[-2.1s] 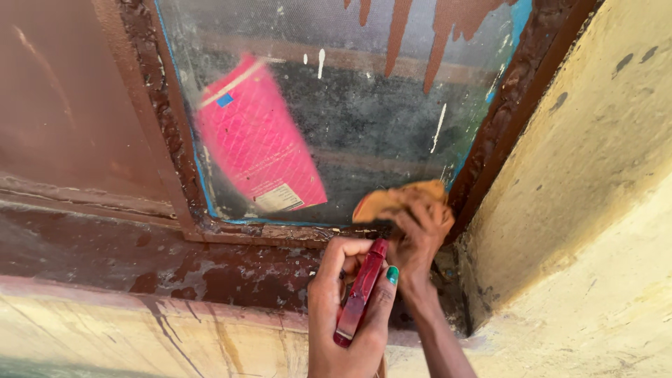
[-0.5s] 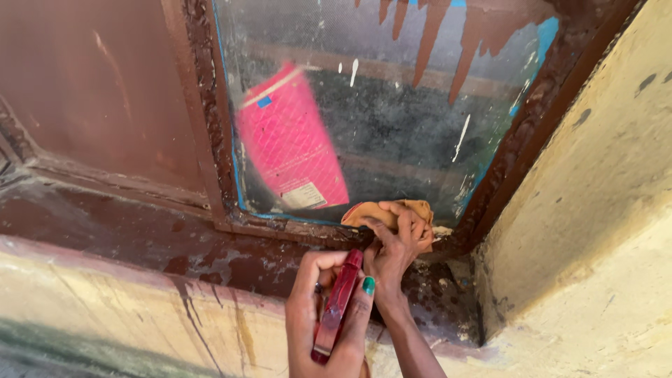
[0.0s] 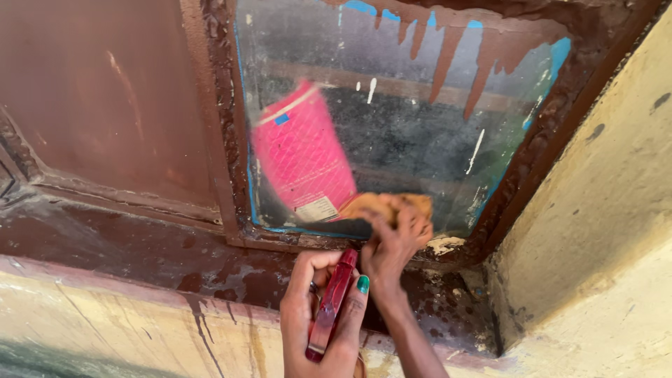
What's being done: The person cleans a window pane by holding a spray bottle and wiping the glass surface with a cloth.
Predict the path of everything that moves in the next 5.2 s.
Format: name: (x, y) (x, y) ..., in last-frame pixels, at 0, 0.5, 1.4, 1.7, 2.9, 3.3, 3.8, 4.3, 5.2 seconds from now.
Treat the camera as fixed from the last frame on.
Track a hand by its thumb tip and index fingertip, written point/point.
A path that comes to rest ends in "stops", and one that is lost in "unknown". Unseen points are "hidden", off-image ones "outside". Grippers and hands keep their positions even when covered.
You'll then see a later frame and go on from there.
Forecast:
orange cloth: (385, 208) (354, 188) (286, 166) (265, 202) (267, 171) (274, 202) (264, 205) (240, 199) (318, 159)
spray bottle with red trigger head: (329, 317) (274, 306) (210, 292) (195, 284) (167, 265) (179, 269) (171, 267) (164, 268) (206, 242)
left hand: (357, 290)/(348, 261) (307, 280)/(298, 254) (242, 267)/(232, 241) (229, 258)/(218, 235) (199, 245)/(193, 219) (212, 251)/(205, 226) (203, 249)/(200, 223) (200, 249)/(193, 226) (239, 226)/(234, 204)
right hand: (385, 224)/(362, 208) (348, 216)/(324, 199) (283, 195)/(260, 176) (245, 223)/(237, 207) (266, 199)/(245, 179) (269, 230)/(253, 205) (248, 222)/(244, 207) (215, 213)/(208, 202) (308, 175)/(292, 163)

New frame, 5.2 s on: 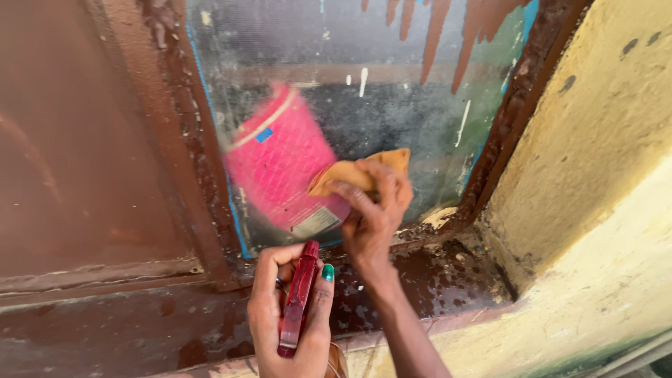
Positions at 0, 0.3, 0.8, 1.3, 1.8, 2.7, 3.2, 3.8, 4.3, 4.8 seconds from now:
orange cloth: (360, 173) (360, 210) (399, 208) (426, 196) (451, 185) (474, 166) (445, 167) (440, 162) (471, 140) (470, 162)
spray bottle with red trigger head: (297, 310) (341, 285) (400, 277) (424, 268) (455, 253) (484, 258) (485, 266) (469, 281) (476, 282) (478, 284)
left hand: (326, 276)/(310, 253) (365, 259)/(351, 234) (417, 249)/(404, 229) (441, 241)/(428, 224) (469, 228)/(460, 212) (495, 232)/(485, 218) (495, 237)/(486, 223) (480, 252)/(467, 236) (488, 247)/(475, 235) (492, 250)/(476, 238)
right hand: (351, 193)/(333, 184) (344, 239)/(341, 228) (383, 237)/(381, 224) (424, 214)/(407, 203) (455, 206)/(438, 189) (469, 193)/(456, 175) (441, 195)/(429, 183) (437, 183)/(422, 175) (467, 171)/(453, 163) (466, 185)/(454, 177)

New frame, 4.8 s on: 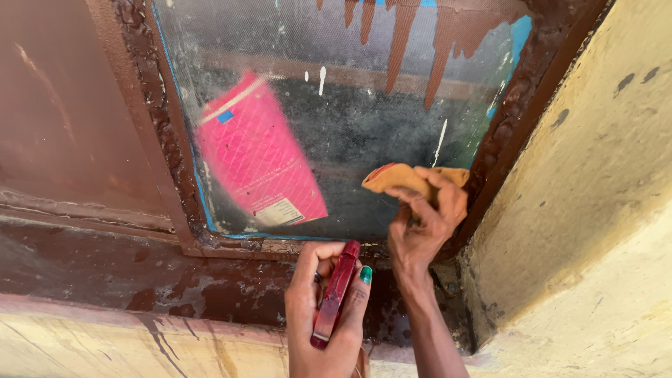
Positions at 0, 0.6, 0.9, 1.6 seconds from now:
orange cloth: (415, 180) (388, 181) (350, 212) (317, 171)
spray bottle with red trigger head: (333, 306) (310, 306) (288, 302) (250, 304)
left hand: (365, 275)/(352, 256) (342, 272)/(330, 254) (318, 271)/(305, 246) (284, 267)/(270, 250)
right hand: (408, 203)/(390, 192) (377, 208)/(363, 191) (336, 226)/(327, 218) (310, 192)/(289, 184)

